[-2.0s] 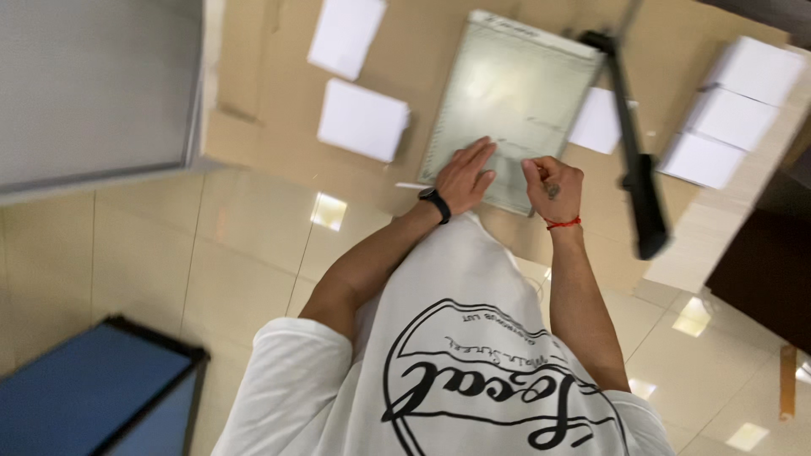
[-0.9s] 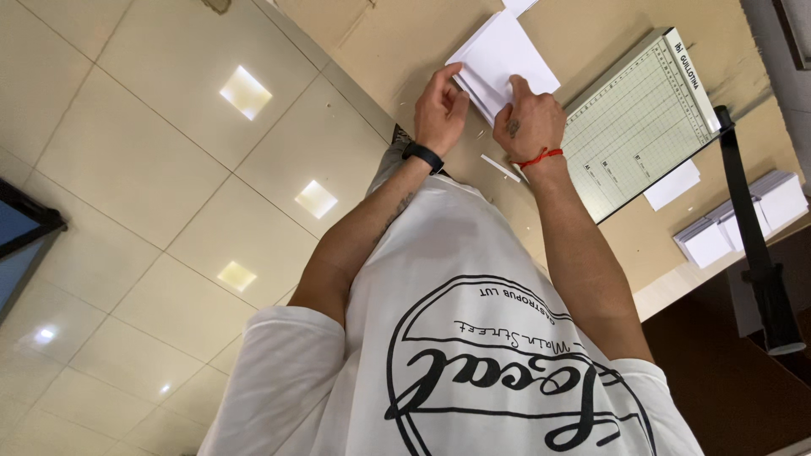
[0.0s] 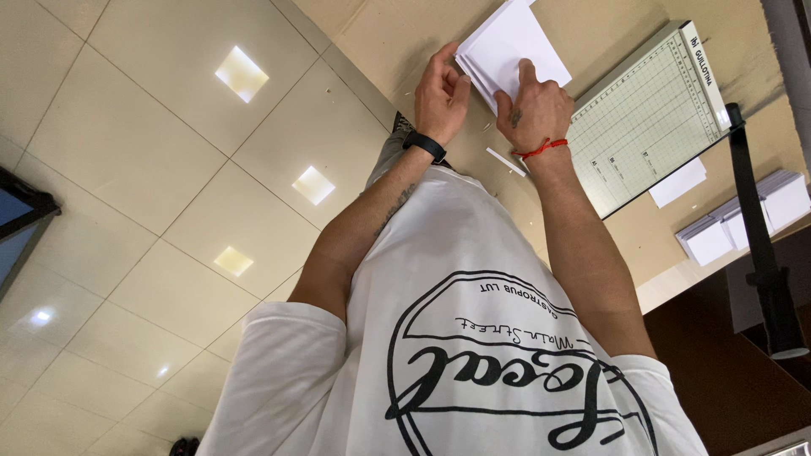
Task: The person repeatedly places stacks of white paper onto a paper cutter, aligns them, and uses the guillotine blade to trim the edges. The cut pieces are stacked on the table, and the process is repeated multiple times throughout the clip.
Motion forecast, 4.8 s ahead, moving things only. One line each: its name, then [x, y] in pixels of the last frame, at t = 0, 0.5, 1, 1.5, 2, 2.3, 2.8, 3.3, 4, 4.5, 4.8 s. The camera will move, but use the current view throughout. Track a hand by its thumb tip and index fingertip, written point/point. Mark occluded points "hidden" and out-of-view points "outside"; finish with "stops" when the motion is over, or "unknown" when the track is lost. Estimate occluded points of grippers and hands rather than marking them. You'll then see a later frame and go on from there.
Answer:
thin stack of white paper: [514, 56] [514, 56] [515, 60] [556, 100] [613, 171] [621, 164] [626, 172] [607, 185] [681, 184] [694, 165] [696, 163]
left hand: [465, 76]/[455, 43] [456, 75]/[448, 41] [498, 43]/[481, 48] [533, 80]/[534, 79] [602, 146]/[616, 145] [614, 144]/[620, 143] [618, 148]/[633, 151] [617, 145]/[617, 147] [642, 175]/[672, 173] [663, 167]/[696, 155] [667, 168]/[699, 155]
right hand: [500, 93]/[525, 75] [497, 95]/[526, 73] [498, 105]/[520, 88] [585, 146]/[577, 143] [646, 203]/[658, 195] [642, 191]/[643, 182] [651, 196]/[656, 186] [628, 203]/[626, 202] [675, 204]/[666, 214] [675, 184]/[665, 188] [670, 184]/[659, 187]

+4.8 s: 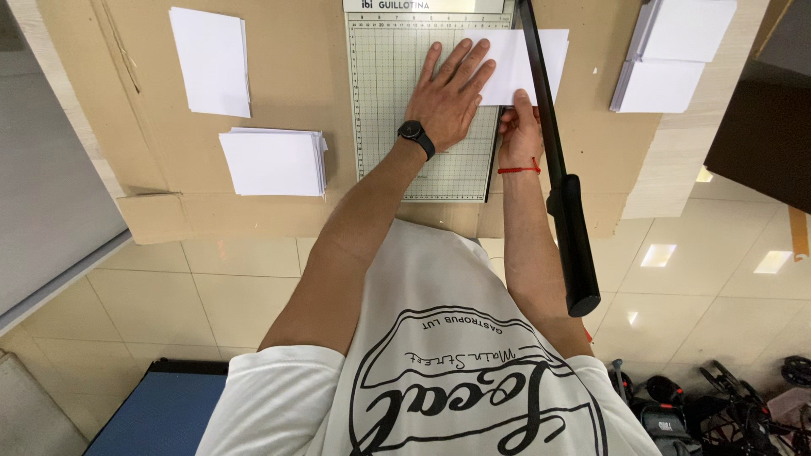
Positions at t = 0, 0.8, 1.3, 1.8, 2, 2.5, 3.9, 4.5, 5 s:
thin stack of white paper: [502, 67] [505, 73] [513, 71] [507, 74] [510, 75] [508, 81] [533, 86] stops
left hand: [480, 96]/[494, 59] [482, 101]/[495, 69] [484, 106]/[500, 75] [488, 107]/[500, 78] [494, 107]/[504, 78] [491, 111]/[505, 80] [318, 230]/[324, 225] [273, 212]/[235, 195] [265, 209]/[221, 201]
right hand: [521, 90]/[519, 97] [649, 153]/[628, 131] [494, 261]/[498, 275] [478, 254]/[478, 252] [485, 288]/[498, 276] [515, 142]/[514, 140] [299, 204]/[299, 191] [290, 198]/[284, 183] [290, 196]/[282, 169]

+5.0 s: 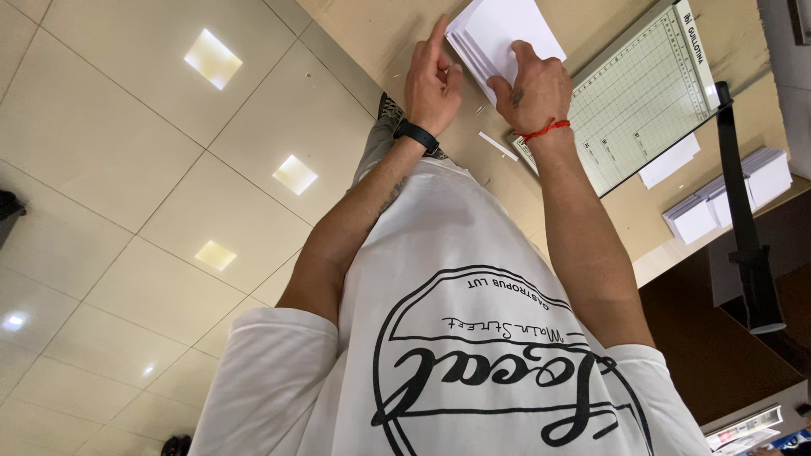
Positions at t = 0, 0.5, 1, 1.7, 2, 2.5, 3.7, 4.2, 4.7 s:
thin stack of white paper: [507, 46] [507, 46] [510, 45] [536, 82] [578, 144] [605, 166] [656, 157] [669, 158] [678, 159]
left hand: [452, 67]/[441, 15] [447, 64]/[438, 15] [456, 23]/[459, 23] [504, 67]/[505, 64] [563, 136]/[564, 135] [602, 141]/[617, 144] [656, 156]/[682, 147] [668, 159]/[694, 144] [668, 159]/[692, 145]
right hand: [491, 80]/[516, 50] [482, 78]/[513, 52] [490, 78]/[514, 49] [557, 131]/[551, 127] [591, 176]/[587, 177] [626, 193]/[636, 182] [667, 181]/[663, 178] [680, 179]/[673, 178] [755, 247]/[762, 225]

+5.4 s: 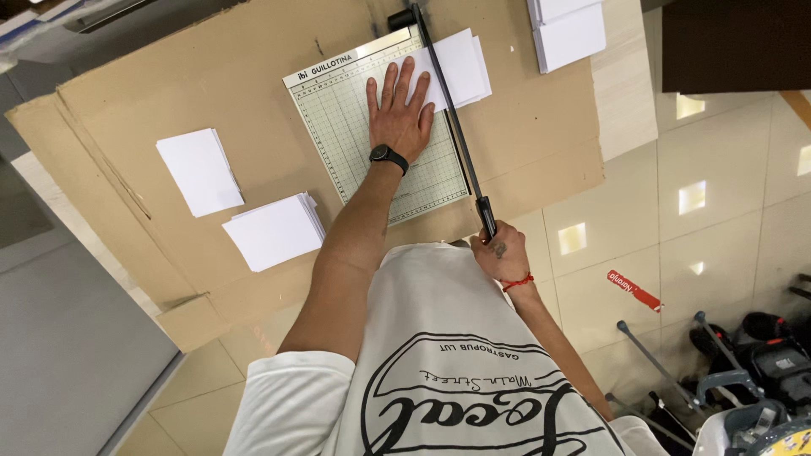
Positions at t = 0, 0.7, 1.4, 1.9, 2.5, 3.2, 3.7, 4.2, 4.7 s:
thin stack of white paper: hidden hidden hidden hidden [274, 227] [274, 227] [274, 227] [265, 227] [286, 216]
left hand: [431, 105]/[427, 72] [431, 108]/[430, 77] [431, 112]/[425, 78] [436, 118]/[418, 88] [415, 209]/[414, 195] [280, 286]/[263, 283] [262, 279]/[229, 277] [254, 263]/[263, 257] [259, 258]/[267, 259]
right hand: [475, 239]/[481, 242] [505, 290]/[499, 202] [440, 102]/[439, 103] [491, 116]/[493, 119] [408, 209]/[409, 207] [296, 255]/[292, 245] [284, 259]/[274, 246] [286, 263]/[272, 245] [303, 236]/[305, 215]

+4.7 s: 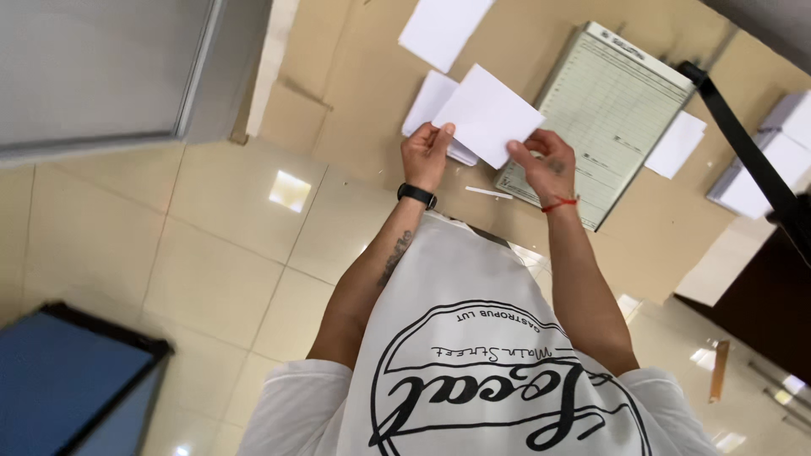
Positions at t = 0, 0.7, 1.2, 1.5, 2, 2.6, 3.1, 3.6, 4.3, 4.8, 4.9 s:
thin stack of white paper: [488, 115] [599, 197] [609, 184] [641, 152] [654, 141] [663, 138] [672, 137] [678, 141] [671, 143] [661, 145] [662, 149]
left hand: [446, 126]/[449, 133] [569, 176]/[598, 172] [587, 166]/[597, 155] [623, 137]/[648, 128] [641, 144]/[668, 125] [650, 149]/[667, 123] [654, 149]/[673, 127] [655, 156]/[677, 135] [650, 154]/[674, 135] [648, 160]/[673, 123] [649, 159]/[669, 122]
right hand: [510, 143]/[525, 129] [626, 212]/[631, 199] [638, 201]/[635, 202] [677, 171]/[672, 181] [674, 164]/[675, 163] [809, 178]/[782, 166] [684, 295]/[681, 286] [569, 272]/[572, 277] [687, 250]/[689, 247] [663, 164]/[663, 164] [668, 164]/[668, 165]

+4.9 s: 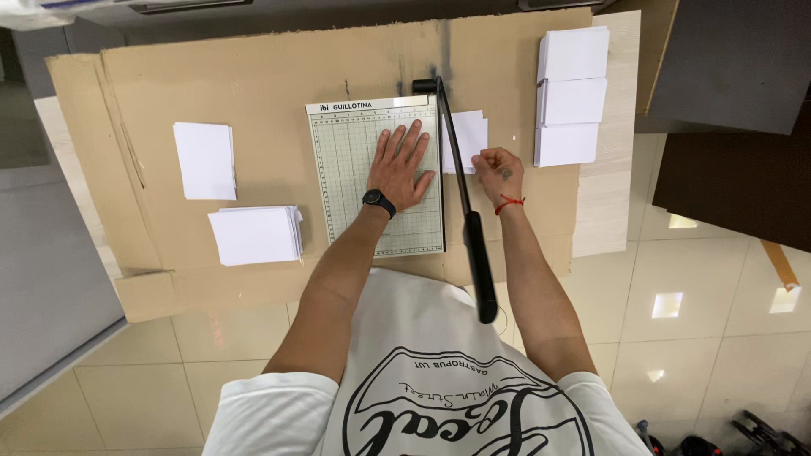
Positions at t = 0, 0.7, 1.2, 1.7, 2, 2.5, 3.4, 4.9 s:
thin stack of white paper: hidden [259, 222] [259, 222] [259, 222] [259, 222] [259, 222] [253, 220] [339, 219]
left hand: [437, 169]/[430, 132] [422, 198]/[423, 176] [314, 271]/[312, 256] [231, 282]/[199, 272] [229, 274]/[195, 262] [237, 269]/[209, 253] [224, 263]/[207, 255] [311, 243]/[313, 257]
right hand: [472, 155]/[476, 154] [444, 248]/[445, 246] [285, 270]/[296, 262] [268, 261]/[256, 252] [264, 256]/[252, 239] [262, 256]/[258, 239] [257, 257]/[257, 227] [351, 244]/[356, 227]

